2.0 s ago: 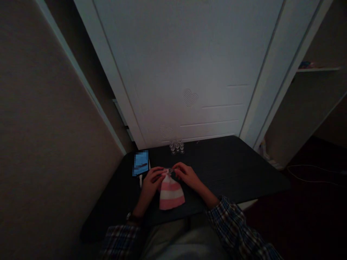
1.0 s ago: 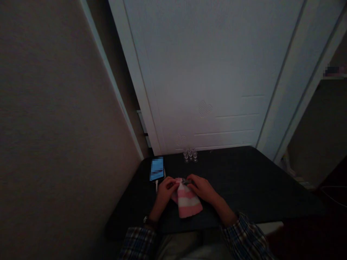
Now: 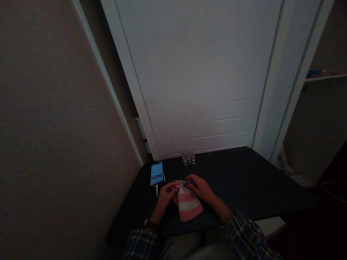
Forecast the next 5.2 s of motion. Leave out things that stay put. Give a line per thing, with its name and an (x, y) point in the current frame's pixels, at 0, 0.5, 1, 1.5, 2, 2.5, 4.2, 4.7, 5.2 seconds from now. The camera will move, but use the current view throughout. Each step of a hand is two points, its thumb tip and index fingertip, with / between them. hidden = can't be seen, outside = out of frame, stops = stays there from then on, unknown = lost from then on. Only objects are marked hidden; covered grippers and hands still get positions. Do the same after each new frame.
pink and white striped cloth: (188, 201) (186, 200) (185, 199) (185, 199) (186, 201) (187, 200) (185, 194) stops
small clear stemmed glass: (185, 183) (184, 183) (184, 182) (185, 185) (185, 185) (185, 183) (190, 177) stops
right hand: (188, 186)/(186, 181) (187, 186)/(186, 180) (188, 182)/(186, 182) (190, 190)/(186, 185) (189, 186)/(187, 185) (188, 183)/(189, 187) (193, 177)/(193, 181) stops

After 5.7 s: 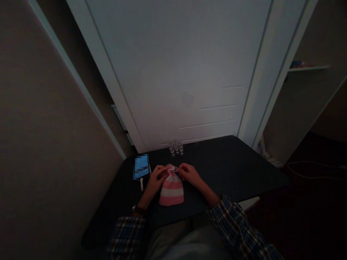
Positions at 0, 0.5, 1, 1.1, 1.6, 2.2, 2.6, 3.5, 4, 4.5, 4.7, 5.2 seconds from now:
left hand: (168, 174)/(170, 168) (169, 177)/(170, 174) (164, 175)/(165, 173) (164, 175)/(164, 173) (168, 177)/(168, 174) (166, 176)/(166, 174) (163, 175)/(164, 173) (166, 176)/(167, 174) stops
right hand: (178, 170)/(178, 173) (176, 173)/(177, 176) (174, 174)/(174, 175) (174, 176)/(172, 175) (176, 173)/(176, 174) (177, 175)/(175, 173) (174, 176)/(174, 172) (178, 179)/(176, 175) (181, 175)/(179, 171) (177, 178)/(177, 174) stops

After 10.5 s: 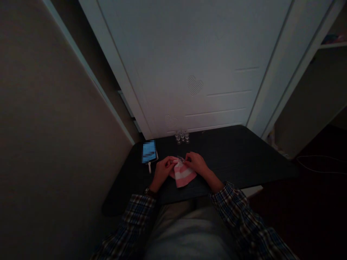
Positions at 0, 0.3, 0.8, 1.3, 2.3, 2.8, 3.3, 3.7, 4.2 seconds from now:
left hand: (176, 163)/(177, 161) (176, 163)/(178, 161) (174, 162)/(176, 158) (172, 161)/(173, 156) (173, 162)/(170, 164) stops
right hand: (185, 163)/(186, 162) (184, 163)/(186, 162) (184, 160)/(184, 158) (185, 161)/(182, 155) (182, 163)/(182, 158) (182, 162)/(183, 157) (181, 159)/(185, 162) (184, 160)/(183, 156) (182, 160)/(184, 159)

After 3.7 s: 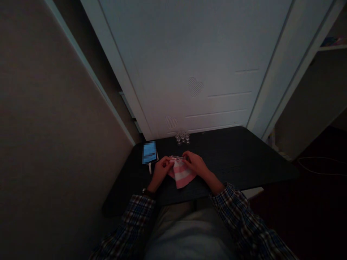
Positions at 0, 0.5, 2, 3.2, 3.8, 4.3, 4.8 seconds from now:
pink and white striped cloth: (182, 173) (182, 173) (184, 153) (181, 152) stops
small clear stemmed glass: (179, 158) (179, 160) (185, 147) stops
left hand: (174, 163)/(173, 164) (174, 163)/(172, 164) (180, 152)/(180, 151) (178, 153)/(179, 150) stops
right hand: (184, 161)/(183, 157) (182, 161)/(184, 160) (188, 147)/(188, 145) (190, 151)/(187, 144) (189, 150)/(188, 145) (190, 150)/(188, 143) (190, 151)/(187, 146)

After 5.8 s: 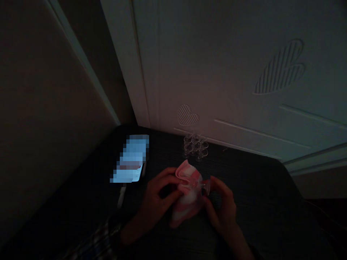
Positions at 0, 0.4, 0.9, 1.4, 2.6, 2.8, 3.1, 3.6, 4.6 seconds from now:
pink and white striped cloth: (188, 194) (186, 194) (187, 193) (185, 195) (186, 197) (186, 197) (185, 194) (186, 195) (177, 212)
left hand: (182, 189)/(185, 187) (181, 187)/(184, 183) (181, 186)/(184, 183) (181, 184)/(184, 181) (184, 191)/(188, 188) (184, 191)/(188, 188) (183, 187)/(186, 184) (184, 187)/(189, 183) (185, 186)/(189, 180)
right hand: (206, 197)/(210, 179) (205, 193)/(206, 180) (205, 193)/(207, 178) (202, 193)/(204, 179) (208, 189)/(205, 197) (210, 186)/(203, 194) (206, 186)/(205, 177) (205, 187)/(203, 183) (201, 193)/(202, 193)

